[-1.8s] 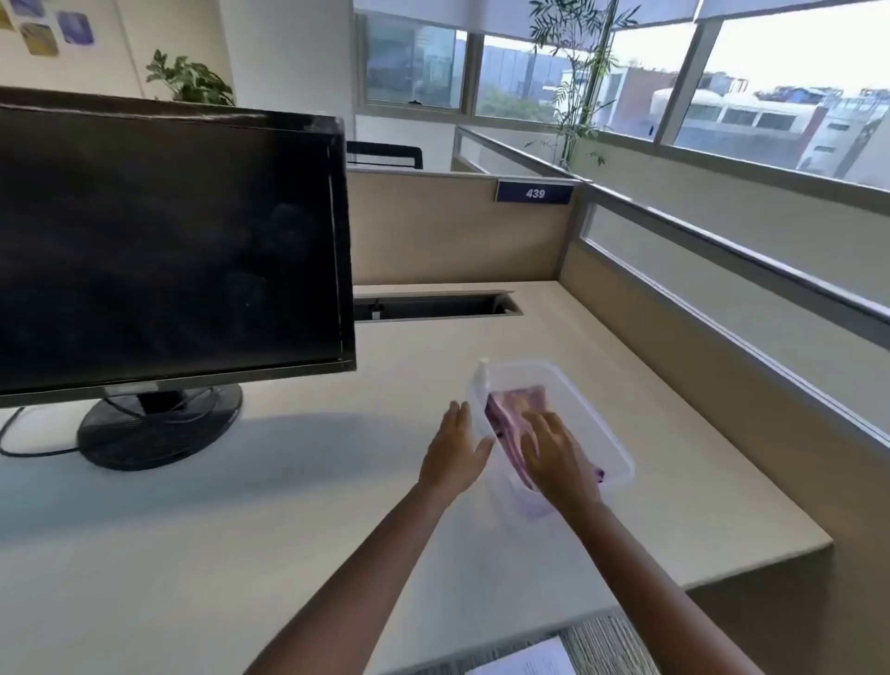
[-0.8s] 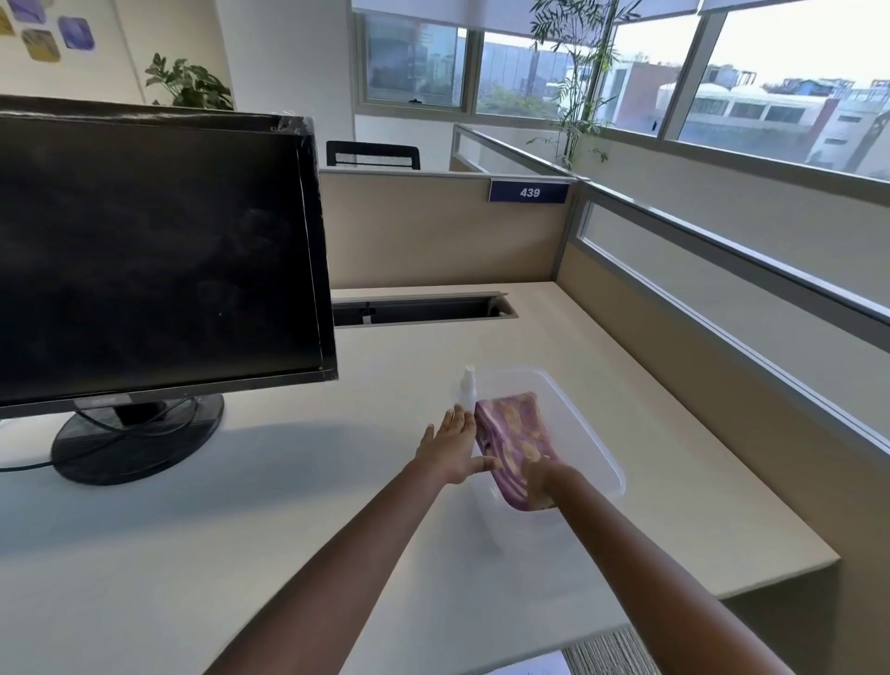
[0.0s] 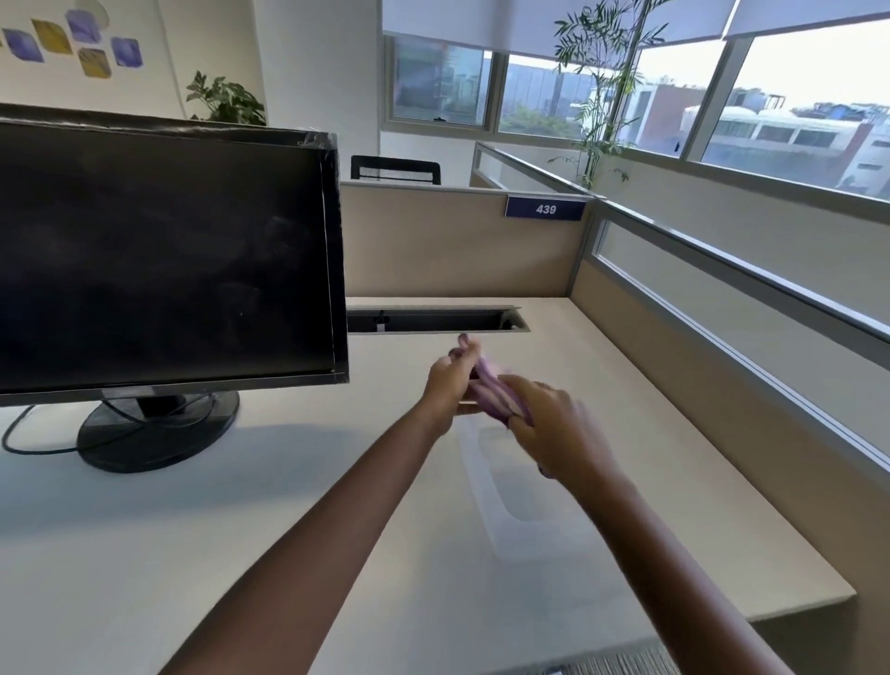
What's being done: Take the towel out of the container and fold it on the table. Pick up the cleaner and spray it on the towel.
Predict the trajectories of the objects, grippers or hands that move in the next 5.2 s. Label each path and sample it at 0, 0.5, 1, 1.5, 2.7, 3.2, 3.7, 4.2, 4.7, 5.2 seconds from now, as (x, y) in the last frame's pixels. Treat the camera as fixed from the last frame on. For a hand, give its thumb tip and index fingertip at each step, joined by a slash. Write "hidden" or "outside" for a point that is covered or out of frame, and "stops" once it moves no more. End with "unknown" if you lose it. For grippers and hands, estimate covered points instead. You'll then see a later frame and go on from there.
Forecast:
purple and cream patterned towel: (492, 390) (413, 410) (394, 471) (392, 477) (401, 483) stops
small white spray bottle: (473, 402) (473, 402) (473, 402) (473, 402) (478, 381) (442, 366) (424, 395) (420, 440) (422, 441) (417, 462)
left hand: (479, 341)/(489, 365) (401, 374)/(405, 355) (370, 445)/(336, 414) (389, 483)/(384, 451) (463, 406)/(459, 370) (451, 397)/(439, 377) (424, 434)/(427, 427) (364, 462)/(380, 437) (359, 462)/(375, 439) (365, 461)/(371, 449)
right hand: (510, 404)/(496, 371) (435, 398)/(458, 369) (412, 456)/(421, 429) (397, 493)/(407, 463) (496, 347)/(485, 338) (458, 324)/(459, 301) (408, 396)/(436, 352) (413, 453)/(414, 408) (419, 448)/(418, 415) (398, 446)/(421, 414)

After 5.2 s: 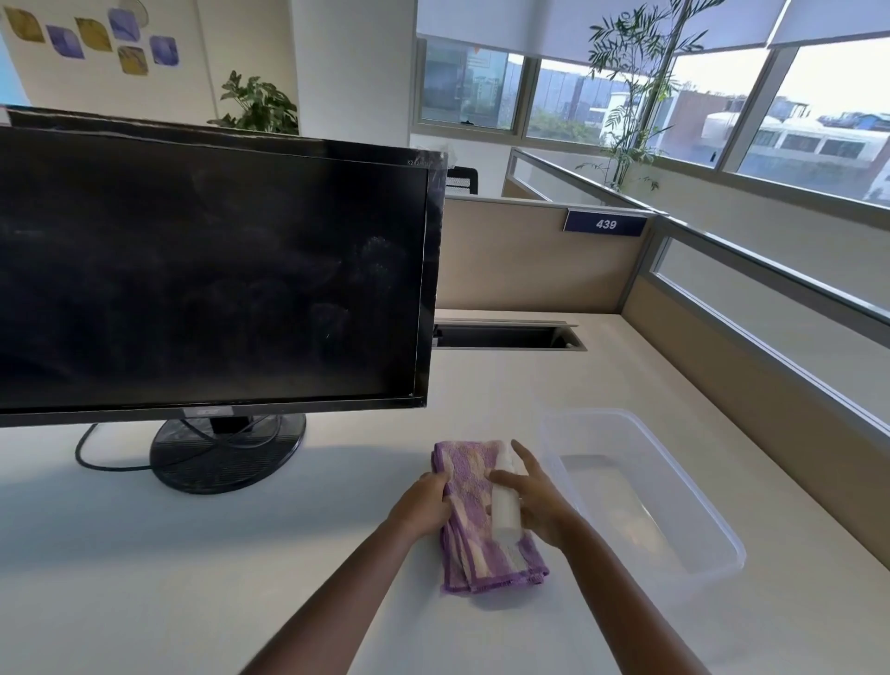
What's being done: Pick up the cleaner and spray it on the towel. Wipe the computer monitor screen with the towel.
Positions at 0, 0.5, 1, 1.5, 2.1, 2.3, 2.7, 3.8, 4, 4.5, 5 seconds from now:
purple and cream patterned towel: (481, 515) (482, 515) (483, 514) (483, 512) (481, 512) (483, 511) (458, 492) (462, 501) (423, 503) (264, 503) (128, 515)
small white spray bottle: (506, 498) (510, 479) (523, 495) (530, 503) (539, 513) (541, 503) (539, 497) (546, 504) stops
left hand: (446, 493)/(447, 478) (445, 495)/(450, 482) (447, 492)/(447, 478) (446, 501)/(446, 487) (472, 522)/(445, 510) (468, 527)/(453, 517) (442, 480)/(440, 480) (435, 481)/(453, 467) (390, 490)/(403, 476) (260, 431)/(273, 409) (108, 413)/(140, 405)
right hand: (484, 480)/(502, 444) (503, 495)/(503, 447) (521, 517)/(518, 466) (533, 540)/(526, 487) (526, 529)/(540, 485) (530, 515)/(541, 479) (525, 502)/(543, 477) (528, 472)/(474, 473) (460, 446)/(449, 442) (230, 464)/(262, 418) (63, 477)/(114, 393)

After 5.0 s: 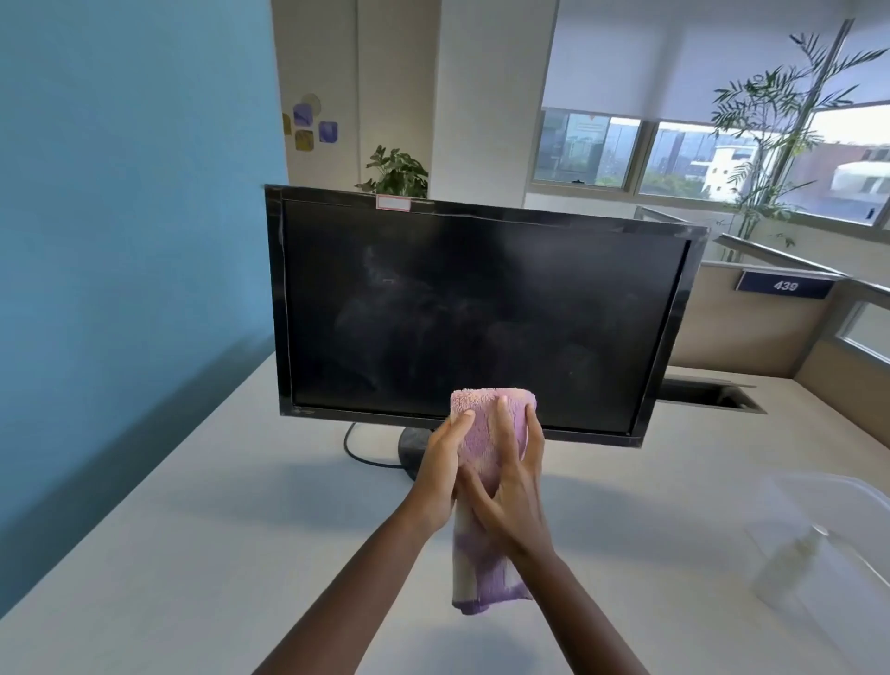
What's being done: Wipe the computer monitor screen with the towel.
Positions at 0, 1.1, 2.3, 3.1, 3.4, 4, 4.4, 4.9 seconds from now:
purple and cream patterned towel: (491, 494) (446, 258) (333, 294) (406, 281) (504, 295) (395, 295) (491, 293) (616, 305)
left hand: (476, 414)/(487, 412) (302, 215)/(291, 180) (231, 177)/(281, 181) (332, 193)/(350, 182) (355, 190)/(371, 188) (369, 194)/(371, 194) (431, 214)/(423, 195) (507, 218)/(502, 198)
right hand: (455, 457)/(494, 400) (427, 228)/(442, 189) (295, 281)/(294, 235) (380, 262)/(386, 218) (491, 264)/(521, 233) (355, 272)/(370, 235) (462, 279)/(469, 232) (599, 279)/(625, 241)

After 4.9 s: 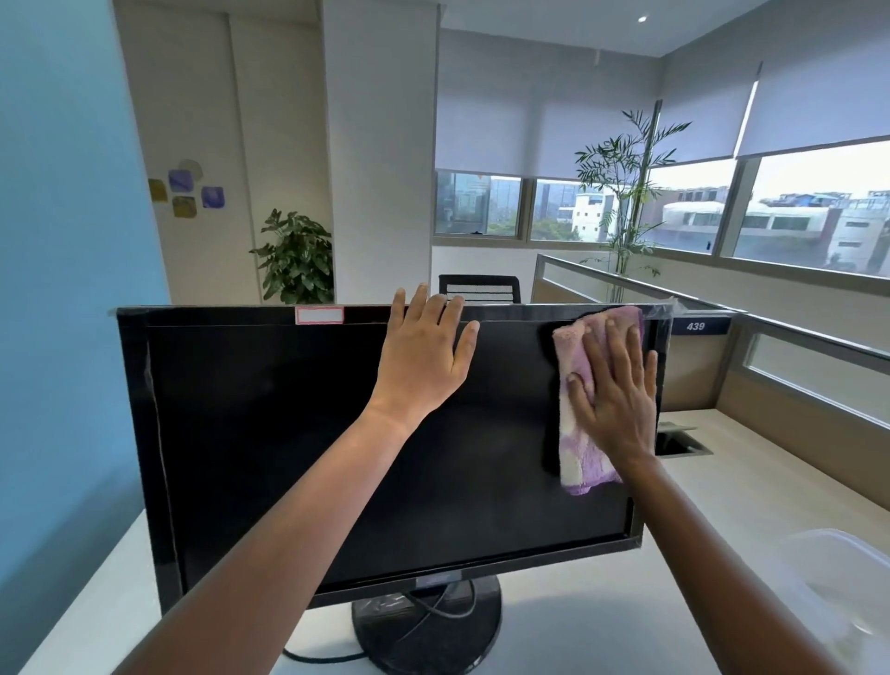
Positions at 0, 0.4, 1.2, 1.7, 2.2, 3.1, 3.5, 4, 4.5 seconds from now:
purple and cream patterned towel: (599, 401) (595, 446) (521, 423) (586, 404) (497, 437) (471, 458) (424, 475) (460, 460) (266, 500)
left hand: (469, 322)/(455, 294) (463, 334)/(452, 300) (470, 329)/(450, 303) (467, 329)/(448, 304) (469, 332)/(448, 304) (397, 347)/(384, 298) (276, 358)/(262, 303) (177, 413)/(134, 362) (157, 459)/(129, 403)
right hand: (575, 373)/(594, 327) (596, 406)/(630, 379) (469, 404)/(477, 354) (582, 362)/(620, 336) (440, 427)/(439, 380) (471, 416)/(519, 394) (385, 458)/(387, 404) (467, 414)/(513, 395) (218, 476)/(234, 421)

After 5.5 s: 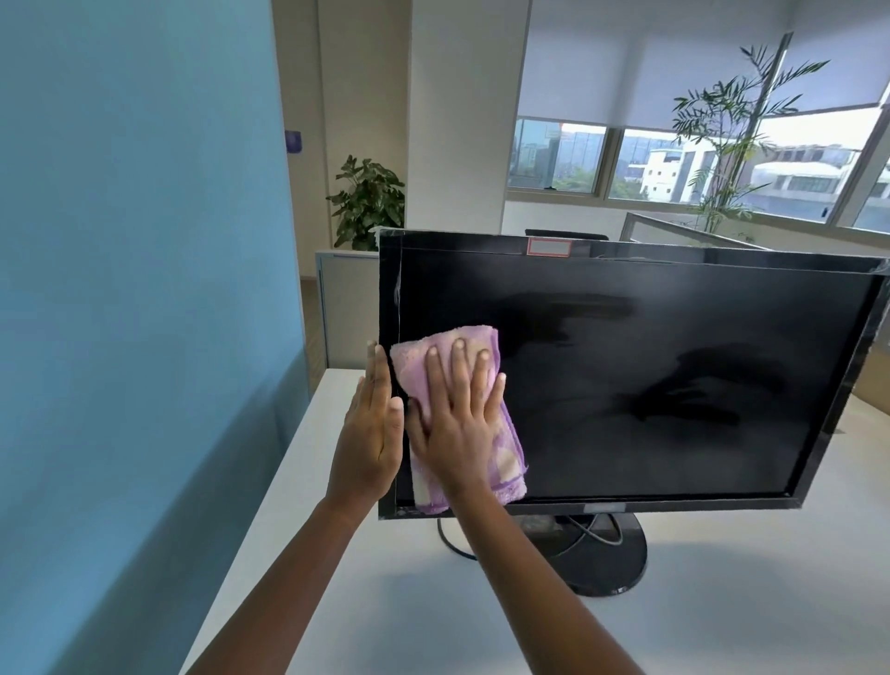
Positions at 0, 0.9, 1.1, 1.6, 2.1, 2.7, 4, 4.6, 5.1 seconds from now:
purple and cream patterned towel: (459, 418) (545, 521) (611, 524) (618, 543) (684, 538) (821, 569) (802, 481) (730, 397) (723, 395)
left hand: (405, 390)/(383, 346) (460, 495)/(423, 465) (501, 523)/(474, 514) (529, 561)/(509, 539) (584, 540)/(565, 525) (636, 558)/(622, 521) (776, 291)/(745, 247) (689, 276)/(667, 236) (636, 282)/(622, 233)
right hand: (414, 394)/(440, 349) (500, 531)/(468, 492) (581, 532)/(548, 491) (598, 585)/(570, 521) (669, 564)/(642, 516) (796, 538)/(774, 488) (780, 450)/(820, 432) (691, 354)/(730, 328) (674, 390)/(688, 344)

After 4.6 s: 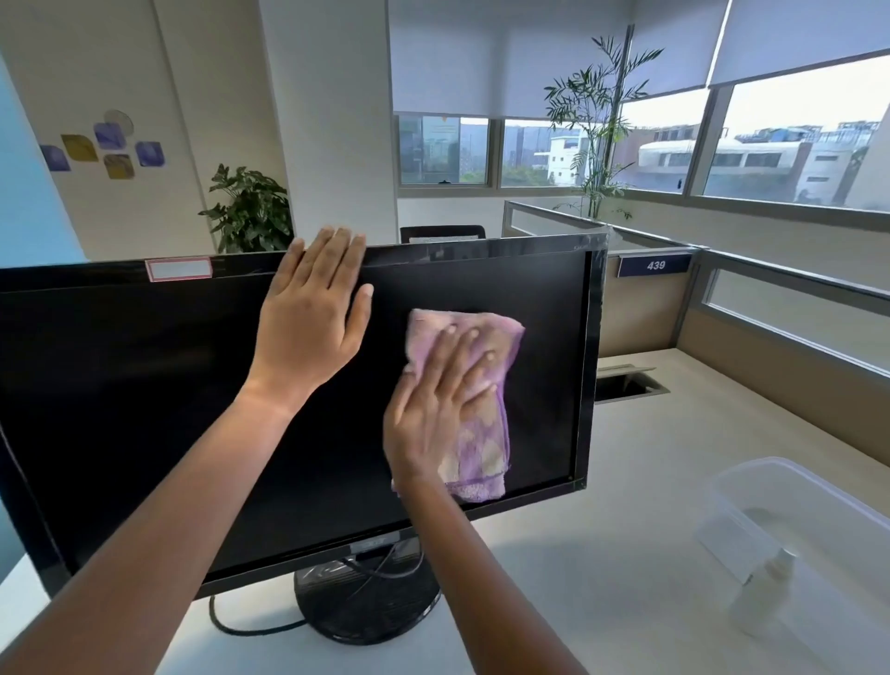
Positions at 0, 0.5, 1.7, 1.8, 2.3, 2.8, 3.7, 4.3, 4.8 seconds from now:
purple and cream patterned towel: (462, 404) (466, 400) (481, 388) (517, 360) (400, 362) (506, 346) (232, 404) (400, 420) (162, 517)
left hand: (363, 282)/(351, 237) (305, 297)/(286, 240) (295, 303)/(281, 249) (293, 303)/(279, 250) (288, 299)/(275, 248) (278, 294)/(281, 249) (52, 336)/(46, 273) outside outside
right hand: (416, 363)/(459, 327) (421, 401)/(427, 350) (439, 379)/(452, 324) (480, 342)/(508, 292) (342, 333)/(375, 282) (470, 317)/(499, 266) (154, 400)/(155, 334) (393, 369)/(451, 354) (77, 521)/(73, 455)

